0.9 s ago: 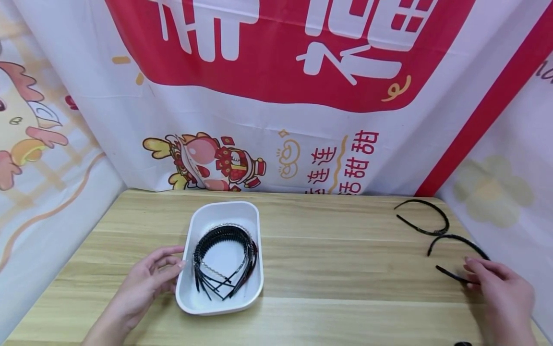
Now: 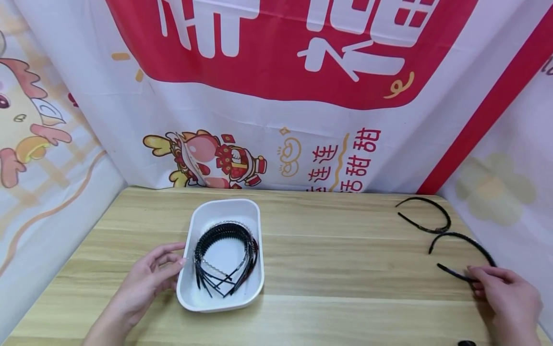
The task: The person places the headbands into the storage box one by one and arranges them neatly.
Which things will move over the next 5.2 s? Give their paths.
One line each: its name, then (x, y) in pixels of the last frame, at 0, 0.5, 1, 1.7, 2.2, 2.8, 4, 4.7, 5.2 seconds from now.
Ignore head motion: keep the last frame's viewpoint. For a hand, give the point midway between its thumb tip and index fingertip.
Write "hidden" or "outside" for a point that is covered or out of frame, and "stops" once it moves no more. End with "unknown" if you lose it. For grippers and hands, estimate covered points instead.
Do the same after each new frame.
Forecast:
dark ridged headband: (462, 257) (463, 257) (463, 258) (465, 261) (462, 263) (460, 262) (451, 252) (443, 244) (434, 242)
right hand: (467, 264) (475, 274) (481, 279) (485, 281) (480, 279) (480, 276) (472, 262) (465, 254) (455, 251)

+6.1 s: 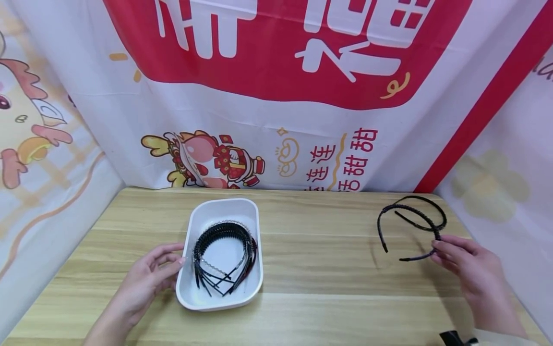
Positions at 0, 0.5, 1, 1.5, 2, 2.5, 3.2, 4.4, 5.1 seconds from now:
dark ridged headband: (409, 232) (386, 231) (368, 231) (351, 233) (332, 240) (317, 242) (295, 235) (244, 241) (225, 246)
right hand: (431, 240) (406, 234) (387, 232) (369, 235) (352, 238) (338, 237) (316, 228) (265, 227) (248, 228)

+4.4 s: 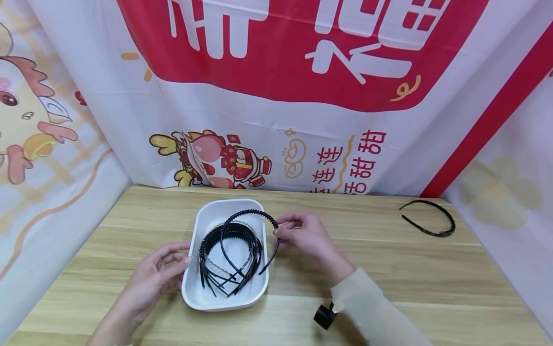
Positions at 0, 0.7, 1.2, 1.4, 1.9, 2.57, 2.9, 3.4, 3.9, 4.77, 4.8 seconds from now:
dark ridged headband: (250, 241) (232, 246) (229, 245) (229, 247) stops
right hand: (271, 228) (254, 228) (249, 227) (247, 226) (247, 225) (245, 223) (244, 222) (242, 222) (242, 222) (246, 214) (247, 214)

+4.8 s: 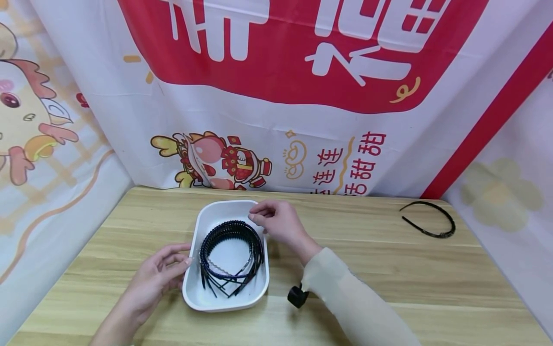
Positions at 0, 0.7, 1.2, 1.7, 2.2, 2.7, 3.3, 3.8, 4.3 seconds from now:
right hand: (247, 215) (261, 217) (297, 222) (334, 226) (360, 226) (380, 228) (403, 230) (414, 232) (425, 231)

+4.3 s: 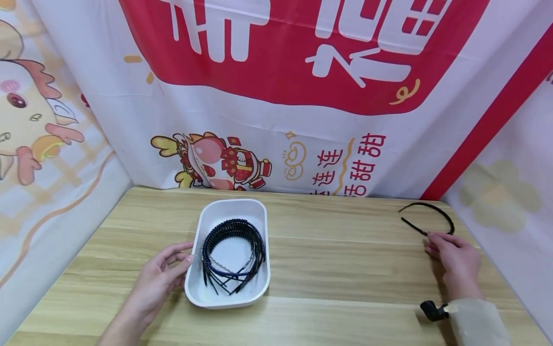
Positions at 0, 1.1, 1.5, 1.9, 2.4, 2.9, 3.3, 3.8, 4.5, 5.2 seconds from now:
thin black headband: (429, 220) (428, 220) (426, 221) (418, 224) (414, 226) (411, 227) (411, 226) (410, 226) (411, 224) (408, 220)

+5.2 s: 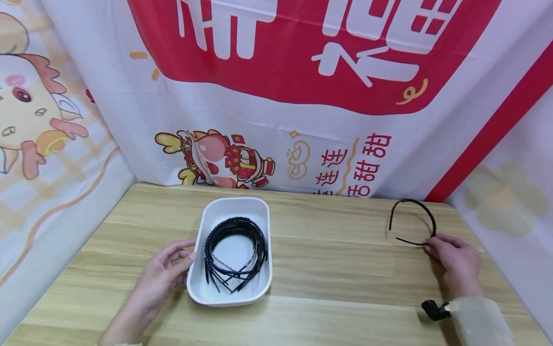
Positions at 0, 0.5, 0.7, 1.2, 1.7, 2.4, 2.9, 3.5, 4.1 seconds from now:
thin black headband: (412, 222) (409, 222) (404, 220) (390, 219) (381, 221) (367, 222) (359, 222) (351, 222) (343, 223)
right hand: (423, 235) (420, 235) (414, 234) (402, 233) (393, 232) (381, 232) (373, 231) (366, 230) (359, 229)

